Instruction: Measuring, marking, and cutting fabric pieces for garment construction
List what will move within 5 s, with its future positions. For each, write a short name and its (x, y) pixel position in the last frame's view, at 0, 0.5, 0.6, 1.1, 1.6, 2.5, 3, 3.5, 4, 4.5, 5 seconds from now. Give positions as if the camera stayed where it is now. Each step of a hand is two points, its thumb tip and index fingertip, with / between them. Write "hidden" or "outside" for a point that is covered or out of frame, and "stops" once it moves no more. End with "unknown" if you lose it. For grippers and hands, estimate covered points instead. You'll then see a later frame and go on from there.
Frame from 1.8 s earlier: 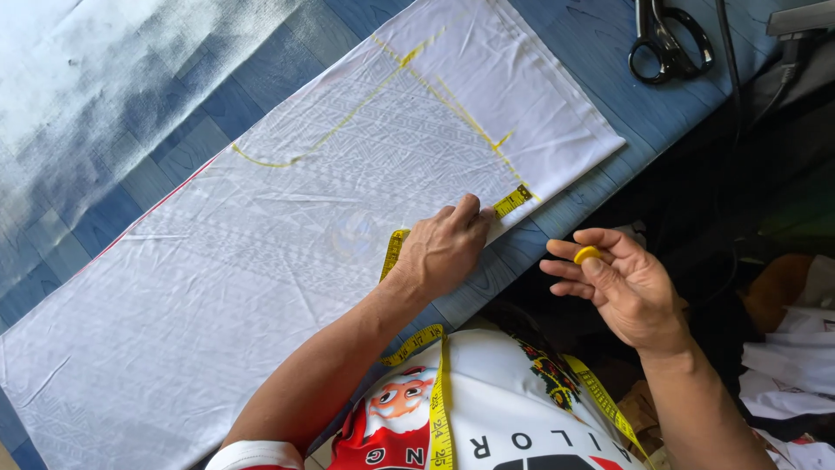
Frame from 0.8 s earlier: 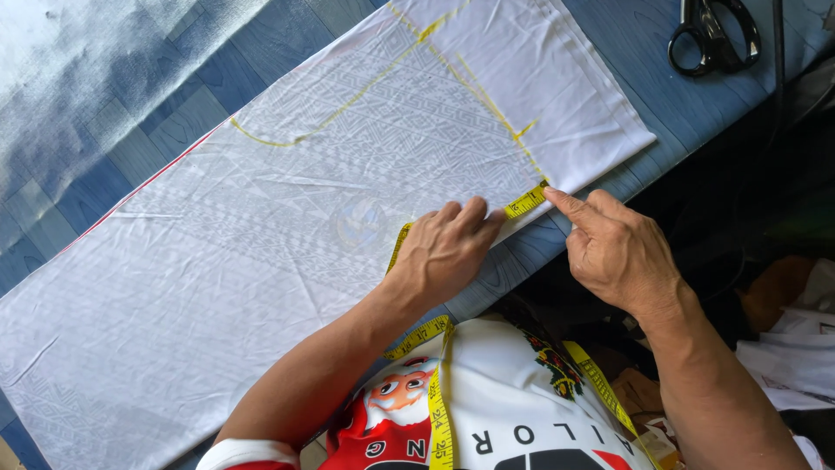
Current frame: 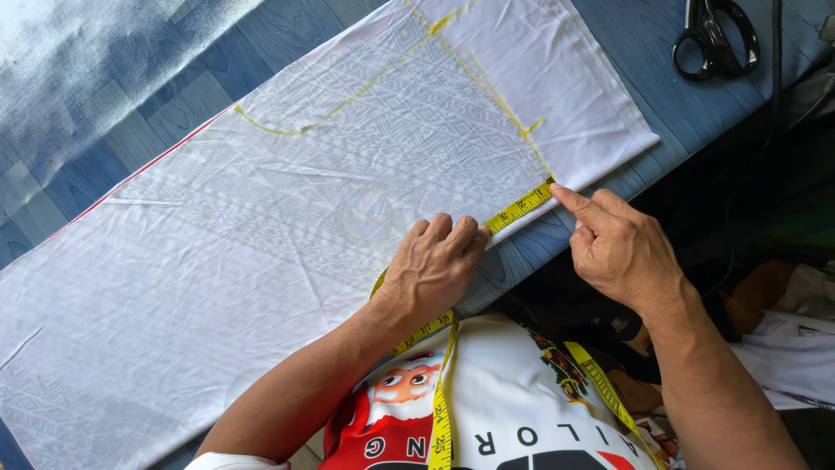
yellow tailor's chalk: hidden (567, 225) (551, 226) (516, 230) (503, 231) (611, 225) (578, 204) (551, 205) (560, 187) (508, 233) (497, 229)
yellow measuring tape: (381, 281) (380, 284) (380, 283) (380, 282) (380, 281) (454, 367) (467, 367) stops
left hand: (468, 243)/(478, 232) (472, 245)/(480, 232) (471, 246)/(477, 237) (470, 247)/(477, 240) (469, 247)/(476, 239) (511, 323)/(512, 322) (496, 240)/(521, 218) (537, 254)/(537, 213) (517, 245)/(523, 209) (492, 278)/(492, 240) (487, 272)/(479, 241)
right hand: (588, 227)/(555, 184) (562, 230)/(568, 216) (551, 234)/(550, 212) (514, 235)/(516, 216) (502, 236)/(503, 223) (609, 226)/(617, 218) (578, 204)/(582, 199) (552, 207)/(555, 196) (566, 189)/(561, 174) (513, 234)/(508, 223) (505, 230)/(498, 219)

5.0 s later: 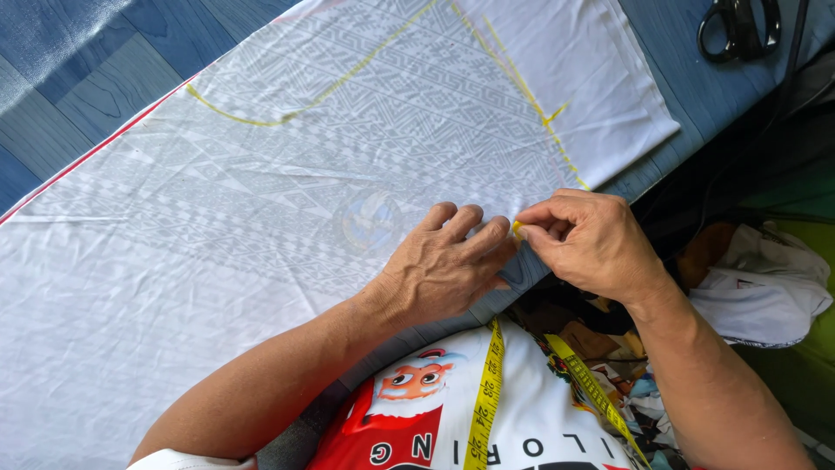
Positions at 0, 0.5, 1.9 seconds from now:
yellow tailor's chalk: (517, 230) (525, 219) (517, 163)
right hand: (526, 230)/(518, 219) (530, 222)/(523, 210) (523, 158)/(530, 153)

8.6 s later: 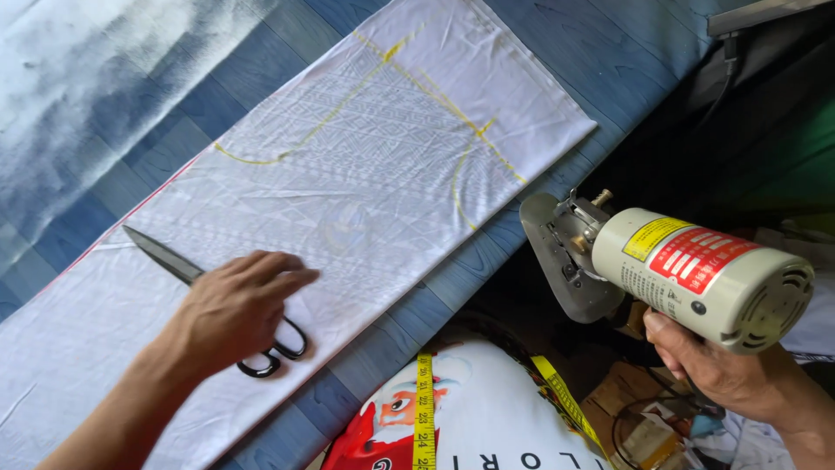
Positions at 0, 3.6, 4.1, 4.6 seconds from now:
black tailor's scissors: (219, 298) (198, 279) stops
electric rotary fabric cutter: (672, 268) (624, 236) (645, 248) (623, 225)
left hand: (279, 303)/(319, 275) (369, 186)/(366, 157) stops
right hand: (644, 327)/(661, 350) (637, 264)/(642, 229) (594, 317)/(600, 290) (558, 276)/(564, 289)

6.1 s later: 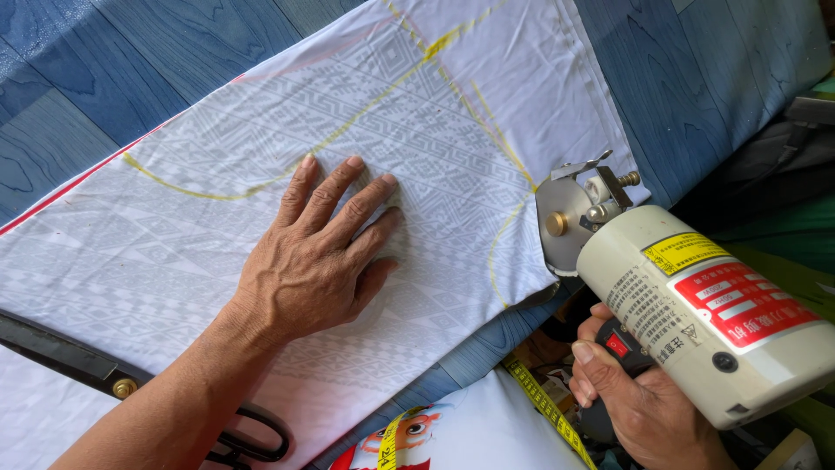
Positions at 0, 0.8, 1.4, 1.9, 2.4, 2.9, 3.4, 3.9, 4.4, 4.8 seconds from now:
electric rotary fabric cutter: (678, 295) (692, 245) (692, 263) (688, 262) (688, 263) (684, 250) (677, 226) (662, 186) (647, 148) (636, 114)
right hand: (579, 348)/(591, 316) (613, 312)/(614, 285) (623, 326)/(632, 324) (626, 326)/(636, 306) (621, 318)/(640, 311) (625, 311)/(642, 284) (617, 294)/(628, 276) (601, 257)/(607, 269) (586, 226)/(597, 239) (577, 200)/(588, 214)

